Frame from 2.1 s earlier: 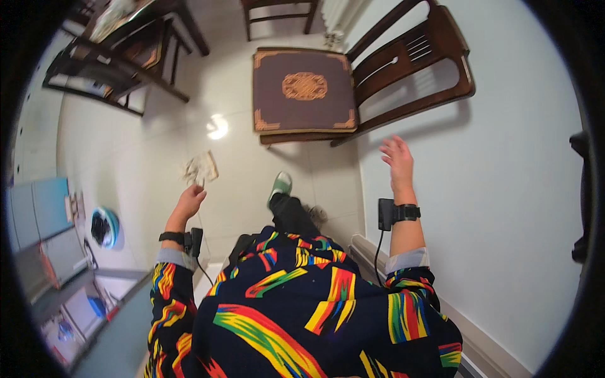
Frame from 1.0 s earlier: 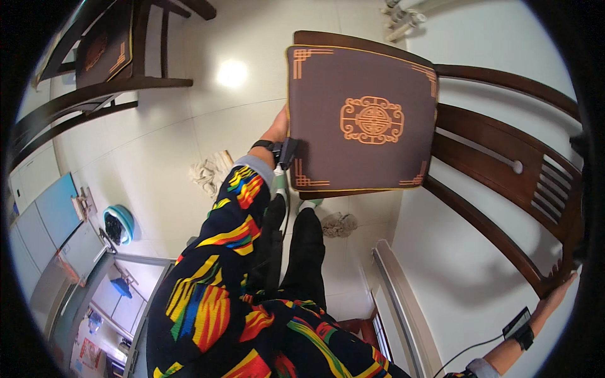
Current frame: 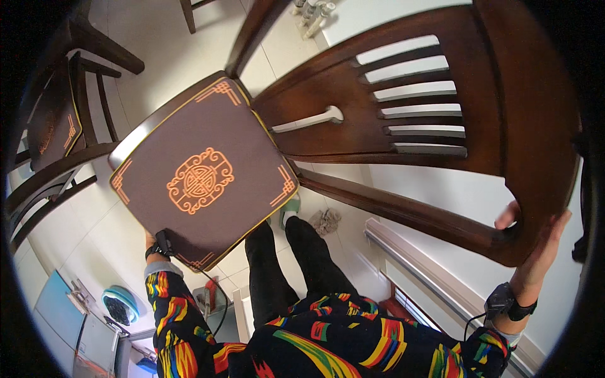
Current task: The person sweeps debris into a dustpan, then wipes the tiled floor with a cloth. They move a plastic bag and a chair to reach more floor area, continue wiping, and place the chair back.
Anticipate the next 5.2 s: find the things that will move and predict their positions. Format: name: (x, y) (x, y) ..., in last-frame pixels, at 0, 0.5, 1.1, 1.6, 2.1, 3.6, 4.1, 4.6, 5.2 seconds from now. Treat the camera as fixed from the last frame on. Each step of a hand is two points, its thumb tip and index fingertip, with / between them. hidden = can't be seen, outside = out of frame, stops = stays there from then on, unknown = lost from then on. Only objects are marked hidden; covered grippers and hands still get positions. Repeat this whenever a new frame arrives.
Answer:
dark wooden chair with patterned cushion: (269, 142) (218, 221) (260, 324) (194, 208) (202, 196) (294, 158) stops
gray cleaning cloth: (325, 222) (325, 222) (325, 222) (325, 222) (325, 222) (326, 153) (328, 117) (326, 153) (323, 124)
left hand: (149, 212)/(165, 209) (136, 227)/(149, 224) (176, 249)/(151, 247) (202, 239)/(190, 221) (193, 251)/(182, 232) (321, 164)/(331, 154) (319, 111)/(323, 102) (337, 167)/(338, 156) (311, 119)/(314, 110)
right hand: (567, 205)/(521, 192) (514, 325)/(496, 278) (476, 362)/(472, 314) (389, 276)/(382, 271) (356, 246)/(350, 243) (353, 187)/(356, 181) (376, 221)/(378, 216) (356, 214)/(355, 209) (353, 213)/(352, 209)

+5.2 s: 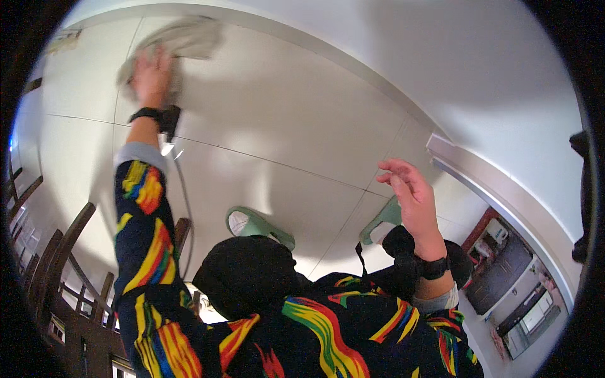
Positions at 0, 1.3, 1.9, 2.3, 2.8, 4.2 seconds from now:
gray cleaning cloth: (170, 55) (346, 109) (206, 59) (321, 131) (180, 70) (288, 121)
left hand: (181, 57)/(173, 43) (354, 118)/(367, 111) (230, 70)/(219, 54) (325, 169)/(339, 162) (204, 84)/(191, 68) (272, 107)/(281, 82)
right hand: (395, 177)/(387, 163) (417, 211)/(411, 189) (444, 218)/(441, 199) (381, 175)/(375, 162) (313, 154)/(326, 136) (311, 169)/(311, 151)

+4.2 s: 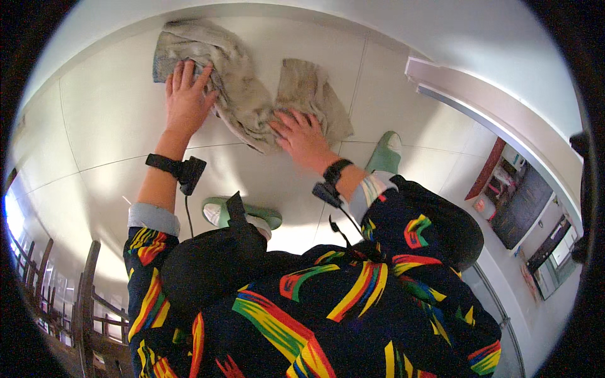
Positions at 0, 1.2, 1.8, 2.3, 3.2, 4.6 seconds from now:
gray cleaning cloth: (248, 93) (227, 71) (140, 64) (82, 91) hidden (35, 183)
left hand: (213, 89)/(211, 61) (175, 100)/(158, 86) (145, 53)/(128, 43) (90, 69)/(79, 66) unknown
right hand: (279, 137)/(274, 118) (247, 70)/(259, 52) (247, 48)/(241, 31) (411, 125)/(405, 101) unknown

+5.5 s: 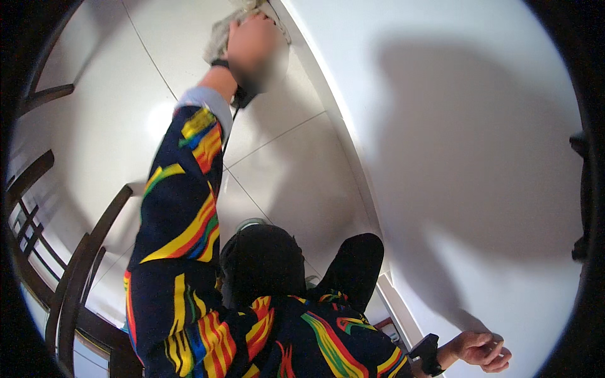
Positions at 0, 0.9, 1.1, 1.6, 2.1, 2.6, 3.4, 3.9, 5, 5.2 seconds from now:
gray cleaning cloth: (244, 40) (317, 169) (309, 132) (212, 39) (227, 9) (214, 38) (247, 58) (236, 46) (238, 46) (239, 58)
left hand: (277, 46)/(276, 35) (327, 201)/(341, 200) (330, 161)/(334, 158) (252, 22)/(250, 18) (251, 2)/(253, 2) (251, 43)/(253, 24) (300, 85)/(298, 63) (275, 28)/(270, 18) (285, 44)/(276, 23) (298, 76)/(295, 59)
right hand: (485, 337)/(498, 335) (493, 332)/(503, 339) (491, 331)/(502, 337) (476, 339)/(477, 347) (482, 340)/(473, 350) (489, 345)/(483, 356) (481, 338)/(484, 342) (486, 339)/(478, 342) stops

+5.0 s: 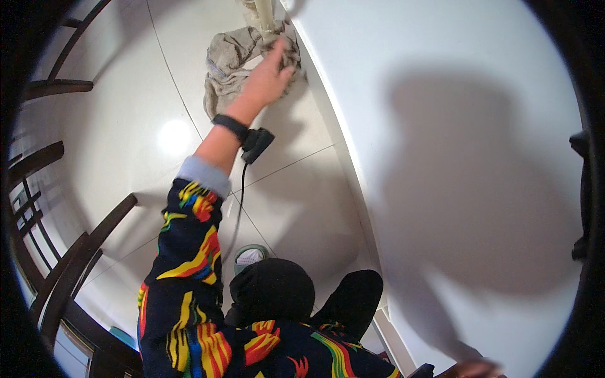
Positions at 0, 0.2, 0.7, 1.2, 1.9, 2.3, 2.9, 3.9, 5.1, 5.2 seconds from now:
gray cleaning cloth: (244, 66) (244, 79) (176, 70) (220, 125) (247, 144) (245, 132) (142, 168) (180, 149) (166, 107) (166, 108)
left hand: (288, 68)/(281, 46) (299, 100)/(298, 84) (201, 77)/(195, 67) (282, 123)/(286, 105) (324, 199)/(339, 194) (308, 152)/(319, 147) (166, 147)/(151, 138) (218, 142)/(219, 124) (207, 95)/(186, 66) (207, 95)/(185, 66)
right hand: (488, 360)/(481, 366) (485, 362)/(481, 365) outside/(485, 377) (479, 362)/(497, 364) (487, 374)/outside (476, 372)/(492, 376) (476, 375)/(492, 373) stops

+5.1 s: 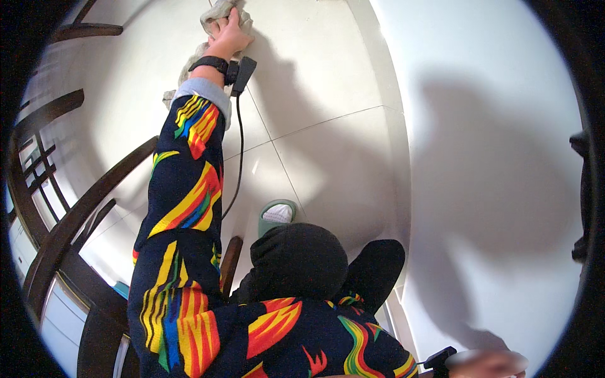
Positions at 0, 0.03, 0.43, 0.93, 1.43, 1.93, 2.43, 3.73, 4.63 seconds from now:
gray cleaning cloth: (210, 43) (209, 43) (209, 48) (209, 54) (229, 42) (230, 45) (236, 36) (214, 46) (230, 4)
right hand: (504, 348)/(517, 352) (504, 348)/(517, 352) (508, 346)/(521, 350) (508, 345)/(522, 347) (505, 350)/(524, 347) (500, 353)/(523, 353) (508, 348)/(523, 349) (504, 353)/(520, 358) (501, 361)/(515, 364)

